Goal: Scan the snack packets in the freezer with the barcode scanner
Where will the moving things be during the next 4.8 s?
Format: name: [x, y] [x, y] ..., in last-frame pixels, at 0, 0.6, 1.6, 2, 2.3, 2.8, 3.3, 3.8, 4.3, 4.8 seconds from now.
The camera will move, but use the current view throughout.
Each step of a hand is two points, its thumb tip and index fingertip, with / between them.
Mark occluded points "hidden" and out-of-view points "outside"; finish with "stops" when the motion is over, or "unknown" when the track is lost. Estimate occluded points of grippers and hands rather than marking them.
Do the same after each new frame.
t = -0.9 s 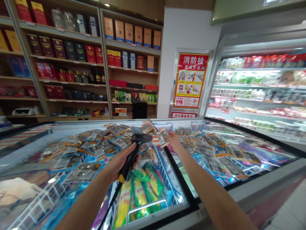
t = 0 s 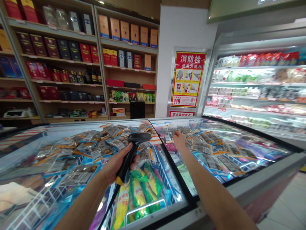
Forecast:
black and yellow barcode scanner: [131, 153] [129, 152] [118, 148] [120, 149] [124, 150] [132, 153] [130, 152] [130, 153] [127, 151] [123, 151]
clear snack packet with orange edges: [169, 134] [185, 137] hidden hidden hidden hidden hidden hidden hidden hidden
clear snack packet with orange edges: hidden hidden [142, 144] [143, 144] [151, 142] [166, 133] [166, 132] [188, 131] [198, 138] hidden
left hand: [133, 146]/[138, 152] [132, 145]/[136, 151] [120, 140]/[125, 146] [123, 141]/[126, 149] [126, 142]/[130, 149] [133, 145]/[138, 152] [132, 144]/[136, 151] [132, 145]/[136, 151] [129, 145]/[134, 149] [127, 144]/[128, 153]
right hand: [174, 135]/[172, 132] [190, 138]/[188, 136] [145, 145]/[142, 138] [149, 149]/[144, 143] [156, 147]/[153, 142] [164, 138]/[166, 135] [166, 138]/[168, 135] [188, 134]/[191, 128] [194, 136]/[195, 136] [162, 139]/[163, 138]

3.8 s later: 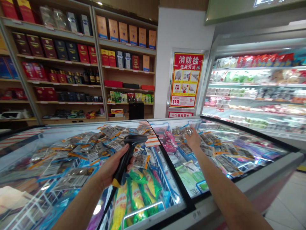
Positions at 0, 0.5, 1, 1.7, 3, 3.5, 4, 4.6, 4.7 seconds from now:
black and yellow barcode scanner: [127, 155] [124, 153] [120, 153] [120, 153] [125, 155] [130, 156] stops
clear snack packet with orange edges: [186, 132] [197, 138] hidden hidden hidden hidden hidden hidden hidden
clear snack packet with orange edges: [140, 159] [140, 159] [140, 159] [145, 156] [167, 136] [167, 136] [169, 136] [186, 130] [190, 130]
left hand: [130, 147]/[134, 152] [127, 146]/[131, 151] [124, 145]/[126, 155] [124, 144]/[127, 153] [128, 147]/[132, 155] [132, 149]/[137, 155] [131, 147]/[138, 155] [132, 149]/[137, 152] [131, 148]/[136, 152]
right hand: [187, 135]/[190, 129] [192, 137]/[194, 136] [160, 140]/[162, 139] [148, 160]/[151, 154] [172, 133]/[170, 131] [165, 141]/[164, 138] [169, 140]/[169, 138] [185, 132]/[189, 127] [189, 132]/[192, 128]

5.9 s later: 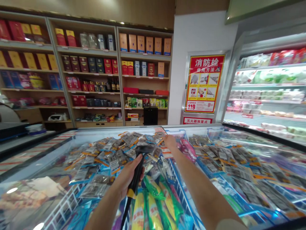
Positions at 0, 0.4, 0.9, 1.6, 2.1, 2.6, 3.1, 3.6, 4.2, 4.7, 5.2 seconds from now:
black and yellow barcode scanner: [139, 165] [139, 166] [141, 165] [143, 164] [143, 166] [140, 164] [138, 164] [143, 165] [145, 166] stops
clear snack packet with orange edges: [160, 137] [165, 144] [167, 150] [172, 144] [190, 146] [198, 148] hidden hidden hidden hidden hidden
left hand: [142, 155]/[144, 166] [142, 156]/[144, 169] [143, 156]/[147, 163] [145, 156]/[150, 161] [146, 157]/[150, 164] [142, 156]/[147, 161] [141, 154]/[144, 165] [145, 155]/[149, 162] [146, 157]/[152, 162] [146, 157]/[151, 162] [148, 159]/[153, 165]
right hand: [163, 137]/[164, 139] [170, 145]/[171, 146] [169, 151]/[171, 152] [176, 149]/[175, 147] [194, 147]/[194, 146] [199, 146]/[200, 143] [157, 135]/[157, 131] [161, 149]/[158, 150] [198, 156]/[195, 151] [171, 142]/[174, 147] [173, 147]/[177, 146]

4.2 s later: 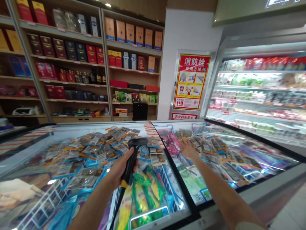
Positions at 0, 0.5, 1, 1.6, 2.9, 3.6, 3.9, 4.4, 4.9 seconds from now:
black and yellow barcode scanner: [132, 157] [132, 157] [134, 158] [139, 162] [135, 159] [130, 158] [130, 158] [135, 160] [138, 160]
clear snack packet with orange edges: [153, 142] [154, 142] [158, 143] hidden [198, 145] hidden hidden hidden hidden
clear snack packet with blue edges: hidden hidden hidden hidden hidden [154, 145] [154, 146] [157, 153] [173, 142]
left hand: [134, 149]/[139, 154] [134, 149]/[139, 154] [135, 151]/[140, 156] [141, 153]/[146, 159] [137, 152]/[142, 156] [133, 150]/[137, 155] [133, 150]/[137, 156] [138, 151]/[142, 157] [141, 152]/[146, 158]
right hand: [182, 147]/[179, 143] [158, 137]/[161, 141] [160, 141]/[164, 140] unknown

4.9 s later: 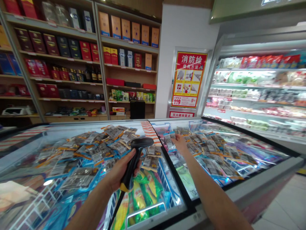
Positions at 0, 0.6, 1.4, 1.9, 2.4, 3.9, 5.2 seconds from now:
black and yellow barcode scanner: [134, 158] [136, 159] [137, 159] [132, 158] [129, 158] [131, 159] [128, 157]
clear snack packet with blue edges: [170, 140] [170, 140] [171, 140] [193, 139] [189, 140] hidden hidden
clear snack packet with orange edges: [154, 151] [154, 151] [154, 151] [154, 151] [154, 151] [168, 140] [200, 139]
left hand: [137, 150]/[142, 156] [137, 151]/[144, 156] [138, 152]/[144, 157] [135, 151]/[139, 157] [133, 150]/[136, 156] [134, 151]/[138, 158] [131, 150]/[135, 156]
right hand: [172, 139]/[171, 136] [172, 139]/[173, 135] [174, 138]/[174, 134] [196, 138]/[197, 139] [191, 139]/[191, 138] [169, 144]/[171, 140] [195, 139]/[197, 136]

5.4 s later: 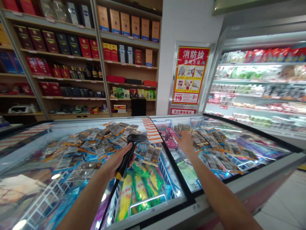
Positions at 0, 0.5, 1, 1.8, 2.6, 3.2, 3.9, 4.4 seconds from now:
black and yellow barcode scanner: [130, 152] [129, 152] [134, 153] [134, 152] [132, 152] [134, 152] [122, 153] [124, 155]
clear snack packet with orange edges: [153, 155] [154, 152] [160, 145] [170, 136] [217, 134] [217, 134] hidden hidden
left hand: [133, 144]/[136, 150] [133, 144]/[137, 150] [136, 147]/[139, 154] [135, 146]/[140, 153] [135, 148]/[138, 151] [136, 148]/[138, 154] [125, 146]/[128, 153] [126, 148]/[129, 155]
right hand: [177, 136]/[179, 133] [155, 158]/[158, 147] unknown

